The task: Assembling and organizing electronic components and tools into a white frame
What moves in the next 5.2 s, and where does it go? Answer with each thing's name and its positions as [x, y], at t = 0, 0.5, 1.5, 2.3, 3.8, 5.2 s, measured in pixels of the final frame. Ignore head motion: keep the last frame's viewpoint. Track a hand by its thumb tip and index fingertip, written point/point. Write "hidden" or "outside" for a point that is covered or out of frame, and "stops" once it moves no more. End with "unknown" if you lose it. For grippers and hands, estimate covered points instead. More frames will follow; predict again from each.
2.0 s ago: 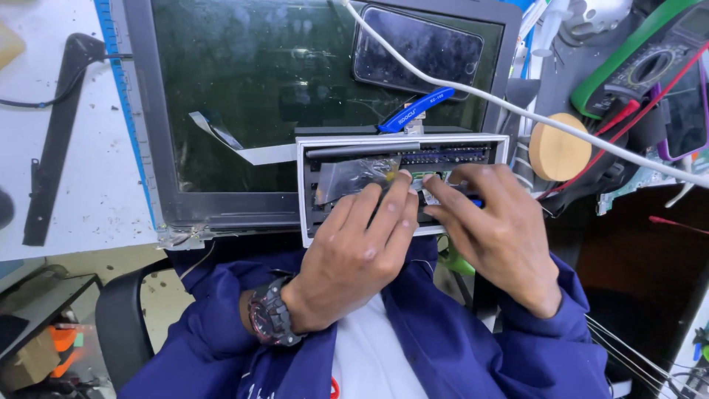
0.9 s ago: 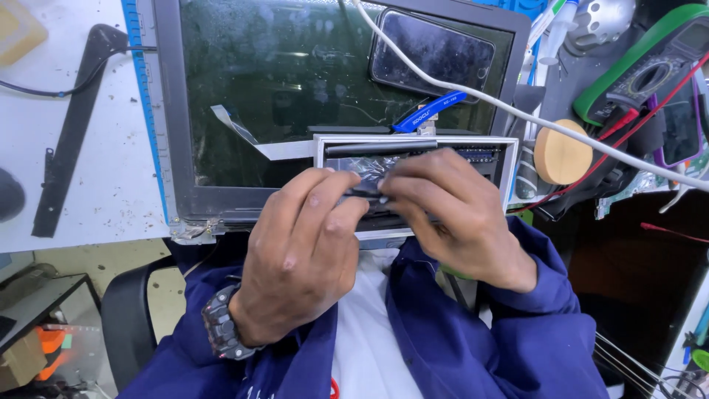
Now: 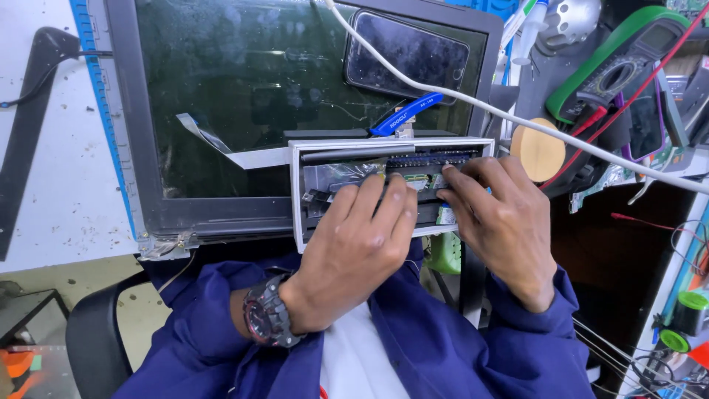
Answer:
small green circuit board with white label: [415, 180] [435, 190] hidden hidden [329, 218] [329, 218]
left hand: [402, 201]/[406, 186] [407, 186]/[407, 205] [317, 209]/[335, 195] [383, 243]/[369, 223] [401, 235]/[395, 242] [401, 231]/[398, 240]
right hand: [443, 186]/[446, 168] [455, 187]/[447, 193] [351, 245]/[359, 226] [443, 218]/[439, 217] [440, 178]/[440, 199] [423, 191]/[426, 191]

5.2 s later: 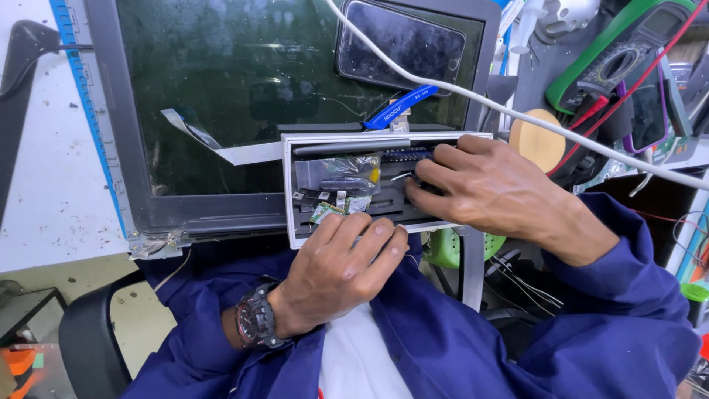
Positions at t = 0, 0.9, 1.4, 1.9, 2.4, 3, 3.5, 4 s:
left hand: [397, 227]/[395, 236] [386, 228]/[386, 237] [382, 230]/[382, 238] [381, 232]/[380, 239] [381, 232]/[380, 239] [385, 228]/[380, 236] [388, 226]/[383, 236] [344, 202]/[336, 180]
right hand: [421, 185]/[423, 186] [438, 157]/[428, 157] [421, 151]/[416, 157] [412, 151]/[415, 152] [412, 152]/[415, 148] [407, 152]/[413, 149] [406, 149]/[414, 155] [398, 199]/[398, 188]

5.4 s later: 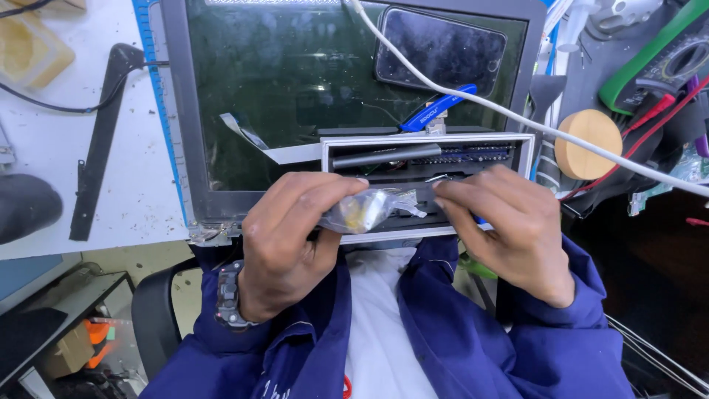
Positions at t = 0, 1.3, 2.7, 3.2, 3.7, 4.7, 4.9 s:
clear plastic bag of small parts: [361, 209] [316, 227] [313, 225] [307, 221] [300, 222] stops
small board with white ribbon cable: [408, 205] [366, 224] [367, 221] [357, 218] [351, 220] stops
left hand: [334, 197]/[359, 184] [322, 217]/[316, 203] [322, 222]/[314, 205] [321, 226]/[313, 204] [322, 223]/[310, 205] stops
right hand: [442, 195]/[438, 192] [394, 198]/[391, 190] [386, 204]/[390, 183] [394, 197]/[398, 195] [419, 202]/[390, 206] [379, 213]/[365, 189] [370, 204]/[370, 196]

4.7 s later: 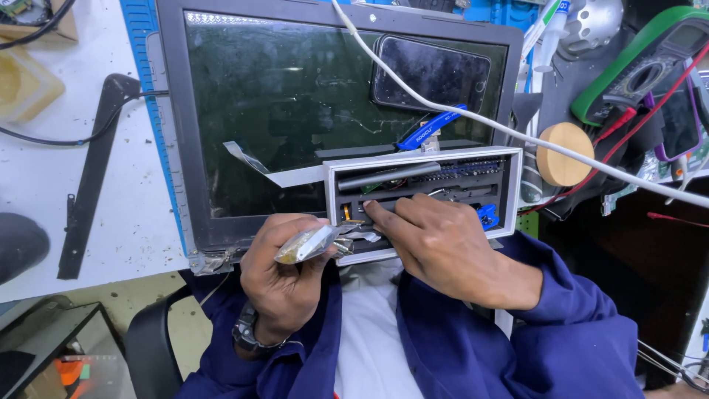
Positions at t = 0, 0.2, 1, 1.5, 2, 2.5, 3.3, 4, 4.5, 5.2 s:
clear plastic bag of small parts: [308, 243] [307, 242] [319, 251] [425, 304] [470, 286] [469, 289] stops
small board with white ribbon cable: [357, 237] [357, 236] [370, 239] [466, 289] [490, 269] [488, 271] [487, 272] [485, 272] [484, 274] [492, 277]
left hand: [335, 243]/[319, 225] [333, 245]/[319, 227] [345, 245]/[327, 230] [380, 285]/[424, 273] [456, 268]/[467, 261] [456, 270]/[464, 261] [454, 270]/[462, 262] [457, 271]/[463, 263] [453, 272]/[461, 264] [445, 273]/[465, 265]
right hand: [385, 229]/[369, 206] [376, 221]/[375, 213] [487, 225]/[493, 220] [539, 200]/[544, 186] [482, 173]/[482, 172] [477, 172]/[474, 173] [481, 170]/[480, 174] [487, 175]/[468, 172] [484, 178]/[474, 178] [480, 180]/[478, 183]

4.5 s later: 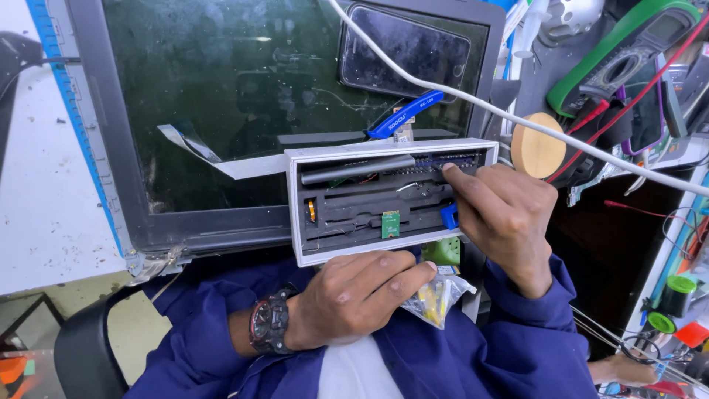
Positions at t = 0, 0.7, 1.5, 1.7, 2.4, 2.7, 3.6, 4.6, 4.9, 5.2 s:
clear plastic bag of small parts: [435, 299] [437, 297] [429, 298] [429, 298] [430, 296] [429, 296] [430, 296] [422, 292] [404, 294] [379, 220]
small board with white ribbon cable: [456, 279] [462, 280] [458, 279] [457, 278] [456, 275] [456, 276] [457, 275] [455, 273] [444, 271] [422, 256]
left hand: [424, 276]/[432, 268] [415, 277]/[436, 268] [410, 276]/[430, 268] [412, 274]/[430, 267] [415, 275]/[430, 266] [415, 276]/[431, 266] [416, 275]/[430, 266] [408, 276]/[429, 264] [376, 279]/[405, 257] [365, 221]/[390, 185]
right hand: [459, 172]/[448, 172] [455, 174]/[453, 178] [511, 180]/[520, 176] [508, 177]/[514, 176] [480, 158]/[480, 159] [477, 161]/[476, 163] [478, 164]/[476, 164] [481, 166]/[480, 165] [513, 185]/[516, 186] [504, 191]/[505, 194]

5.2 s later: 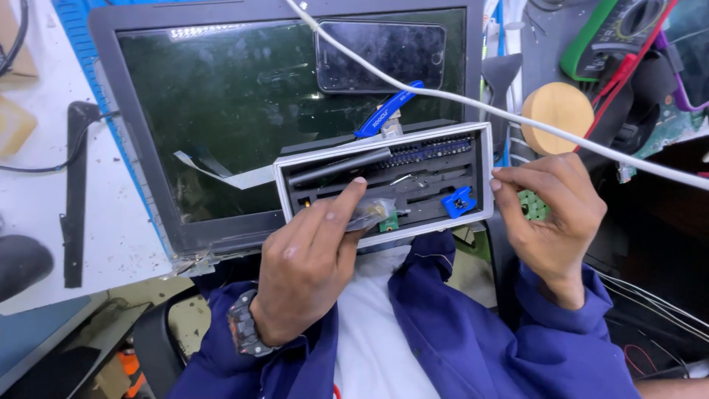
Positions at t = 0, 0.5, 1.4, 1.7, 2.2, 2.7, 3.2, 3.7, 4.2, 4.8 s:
clear plastic bag of small parts: [368, 214] [355, 190] [355, 198] [336, 193] [324, 199] stops
blue plastic magnetizer block: [459, 202] [459, 202] [459, 202] [454, 206] [460, 206] [431, 182] [442, 186] [464, 182] [479, 217] [497, 196]
small board with white ribbon cable: [402, 244] [364, 224] [376, 222] [376, 222] [376, 222] hidden hidden hidden hidden hidden
left hand: [348, 216]/[359, 178] [329, 196]/[336, 192] [381, 230]/[351, 183] [391, 229]/[375, 218] [381, 228]/[353, 229] [390, 249]/[372, 238] [376, 251]/[359, 241] [417, 249]/[402, 239] [430, 230]/[419, 213] [391, 210]/[396, 216]
right hand: [498, 172]/[498, 175] [502, 172]/[502, 179] [457, 208]/[446, 199] [464, 206]/[456, 187] [465, 207]/[445, 190] [432, 180]/[429, 172] [430, 191]/[444, 180] [459, 185]/[466, 177] [471, 225]/[475, 210] [499, 211]/[499, 190]

